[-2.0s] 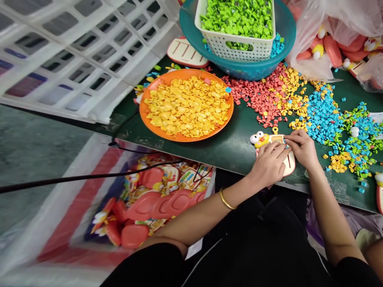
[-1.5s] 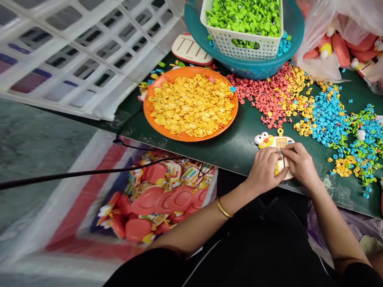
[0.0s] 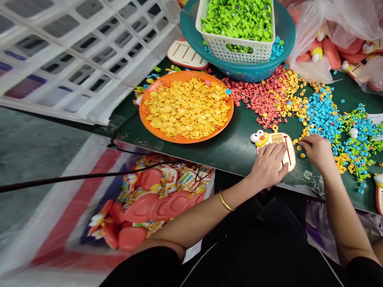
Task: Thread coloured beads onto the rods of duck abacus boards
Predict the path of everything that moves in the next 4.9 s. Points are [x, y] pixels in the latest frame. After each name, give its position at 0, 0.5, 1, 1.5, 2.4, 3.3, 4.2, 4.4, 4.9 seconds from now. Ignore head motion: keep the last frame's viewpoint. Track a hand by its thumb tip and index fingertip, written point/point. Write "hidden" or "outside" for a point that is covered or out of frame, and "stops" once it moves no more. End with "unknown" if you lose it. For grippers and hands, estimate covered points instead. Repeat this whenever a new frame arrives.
cream duck abacus board: [278, 152] [277, 150] [276, 151] [277, 151] [287, 161] stops
left hand: [287, 163]/[288, 147] [290, 168]/[289, 154] [289, 167]/[286, 142] [289, 167]/[285, 152] [293, 177]/[289, 171] [298, 181]/[293, 164] [296, 179]/[299, 150] [298, 180]/[299, 158] [299, 182]/[299, 155]
right hand: [302, 138]/[299, 138] [292, 139]/[285, 139] [287, 151]/[276, 151] [294, 129]/[294, 127] [339, 144]/[334, 144] [301, 155]/[295, 153] [304, 154]/[296, 151] [327, 146]/[322, 145] [319, 145]/[313, 142]

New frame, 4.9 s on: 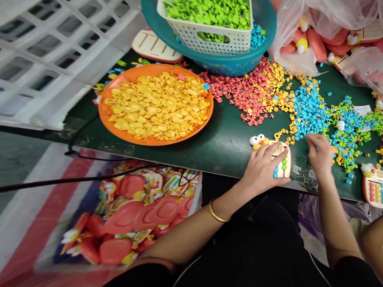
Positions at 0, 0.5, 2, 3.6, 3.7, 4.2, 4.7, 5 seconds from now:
cream duck abacus board: hidden hidden hidden hidden [339, 47] [258, 161] [262, 163] [263, 162]
left hand: [288, 180]/[288, 152] [287, 178]/[282, 140] [267, 150]/[257, 136] [233, 154]/[237, 152] [233, 155]/[237, 153] [249, 152]/[238, 135] [264, 174]/[266, 153] [264, 174]/[266, 151]
right hand: [308, 141]/[301, 139] [286, 151]/[277, 148] [288, 152]/[283, 150] unknown

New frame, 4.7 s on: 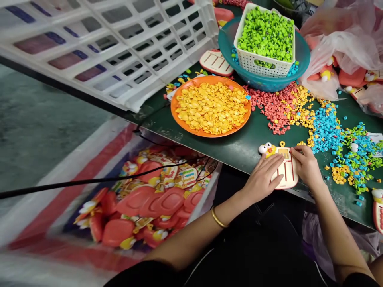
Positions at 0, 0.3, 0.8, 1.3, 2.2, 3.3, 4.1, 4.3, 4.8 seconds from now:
left hand: [282, 176]/[287, 158] [282, 176]/[287, 156] [281, 179]/[288, 160] [281, 179]/[289, 163] [281, 176]/[280, 164] [281, 173]/[277, 167] [282, 171]/[277, 165] [283, 171]/[277, 168] [282, 171]/[284, 161]
right hand: [292, 155]/[286, 152] [295, 160]/[289, 158] [287, 135]/[285, 134] [290, 138]/[289, 137] [295, 164]/[289, 162] [295, 167]/[287, 165] [298, 163]/[292, 162] [293, 162]/[286, 161] [299, 154]/[297, 155]

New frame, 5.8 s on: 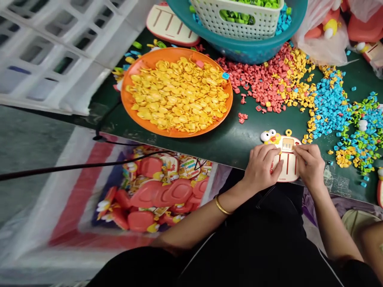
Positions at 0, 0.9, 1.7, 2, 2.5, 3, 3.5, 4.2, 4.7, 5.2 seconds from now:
left hand: [283, 161]/[282, 151] [286, 166]/[293, 159] [289, 166]/[293, 153] [290, 165]/[283, 154] [290, 166]/[292, 151] [293, 167]/[286, 154] [293, 165]/[295, 151] [293, 170]/[289, 158] [292, 165]/[300, 157] [299, 163]/[306, 152]
right hand: [296, 153]/[289, 150] [302, 144]/[297, 142] [308, 143]/[305, 142] [299, 145]/[292, 142] [317, 136]/[313, 133] [302, 147]/[295, 146] [317, 134]/[311, 132] [302, 149]/[293, 146] [324, 155]/[321, 152] [304, 140]/[299, 137]

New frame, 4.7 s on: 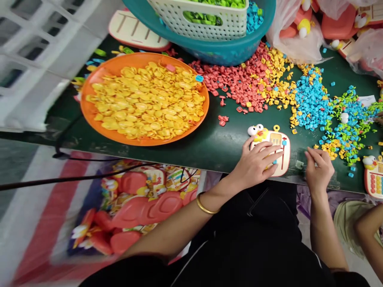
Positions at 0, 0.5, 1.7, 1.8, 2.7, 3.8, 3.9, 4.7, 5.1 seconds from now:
left hand: [278, 164]/[285, 155] [284, 161]/[291, 149] [287, 164]/[282, 150] [288, 166]/[283, 150] [288, 160]/[287, 146] [286, 149]/[288, 145] [288, 150]/[288, 147] [293, 158]/[287, 137] [289, 168]/[285, 151]
right hand: [309, 151]/[307, 147] [288, 137]/[282, 135] [303, 134]/[295, 131] [302, 134]/[299, 128] [324, 127]/[323, 128] [323, 125]/[322, 126] [323, 125]/[322, 127] [287, 137]/[286, 140] [328, 133]/[325, 132]

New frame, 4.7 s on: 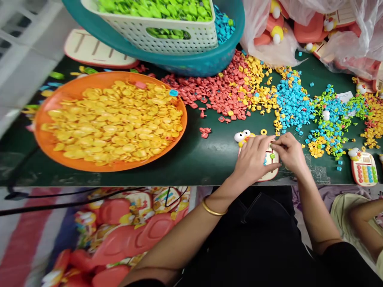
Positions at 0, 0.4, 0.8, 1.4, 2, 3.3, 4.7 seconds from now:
left hand: [281, 161]/[273, 142] [279, 172]/[273, 156] [274, 180]/[274, 153] [277, 174]/[273, 161] [274, 176]/[275, 154] [273, 179]/[273, 159] [260, 163]/[261, 161]
right hand: [274, 142]/[273, 145] [313, 132]/[310, 132] [278, 139]/[273, 138] [306, 147]/[303, 145] [320, 136]/[317, 136] [271, 137]/[269, 139] [307, 154]/[302, 152]

